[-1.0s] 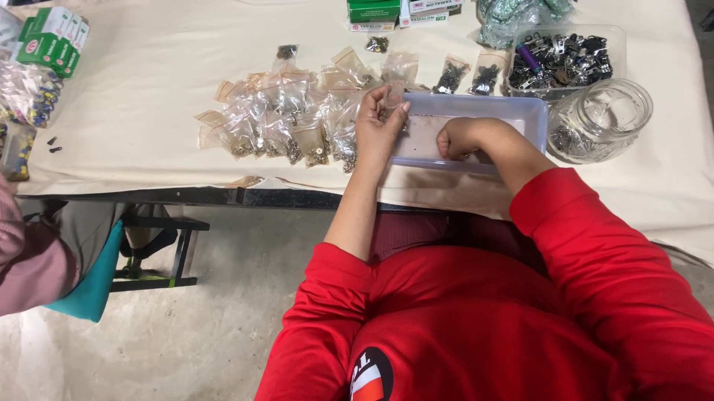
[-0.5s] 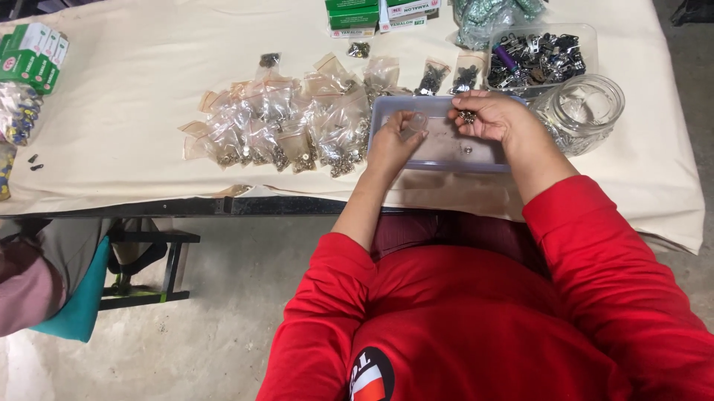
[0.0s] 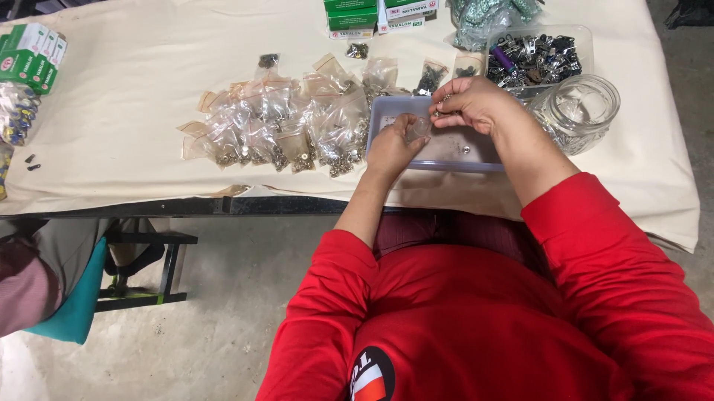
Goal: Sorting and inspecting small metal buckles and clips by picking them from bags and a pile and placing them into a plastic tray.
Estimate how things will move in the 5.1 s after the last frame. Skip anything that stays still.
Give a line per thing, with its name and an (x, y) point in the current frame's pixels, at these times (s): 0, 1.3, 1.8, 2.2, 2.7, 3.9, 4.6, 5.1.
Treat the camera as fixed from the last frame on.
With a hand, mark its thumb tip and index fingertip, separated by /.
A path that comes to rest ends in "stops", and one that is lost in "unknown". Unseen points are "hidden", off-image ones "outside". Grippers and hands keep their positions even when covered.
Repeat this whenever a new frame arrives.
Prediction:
handful of silver metal snaps: (442, 107) hidden hidden hidden (449, 114) (443, 113) (441, 123) (442, 116)
single silver metal snap: (465, 149) (466, 150) (455, 143) (426, 120) hidden hidden hidden hidden
right hand: (437, 108)/(433, 98) (463, 150)/(467, 147) (461, 145)/(463, 146) (428, 118)/(429, 121) (439, 108)/(431, 105) (431, 97)/(425, 101) (425, 121)/(422, 114) (426, 107)/(421, 102)

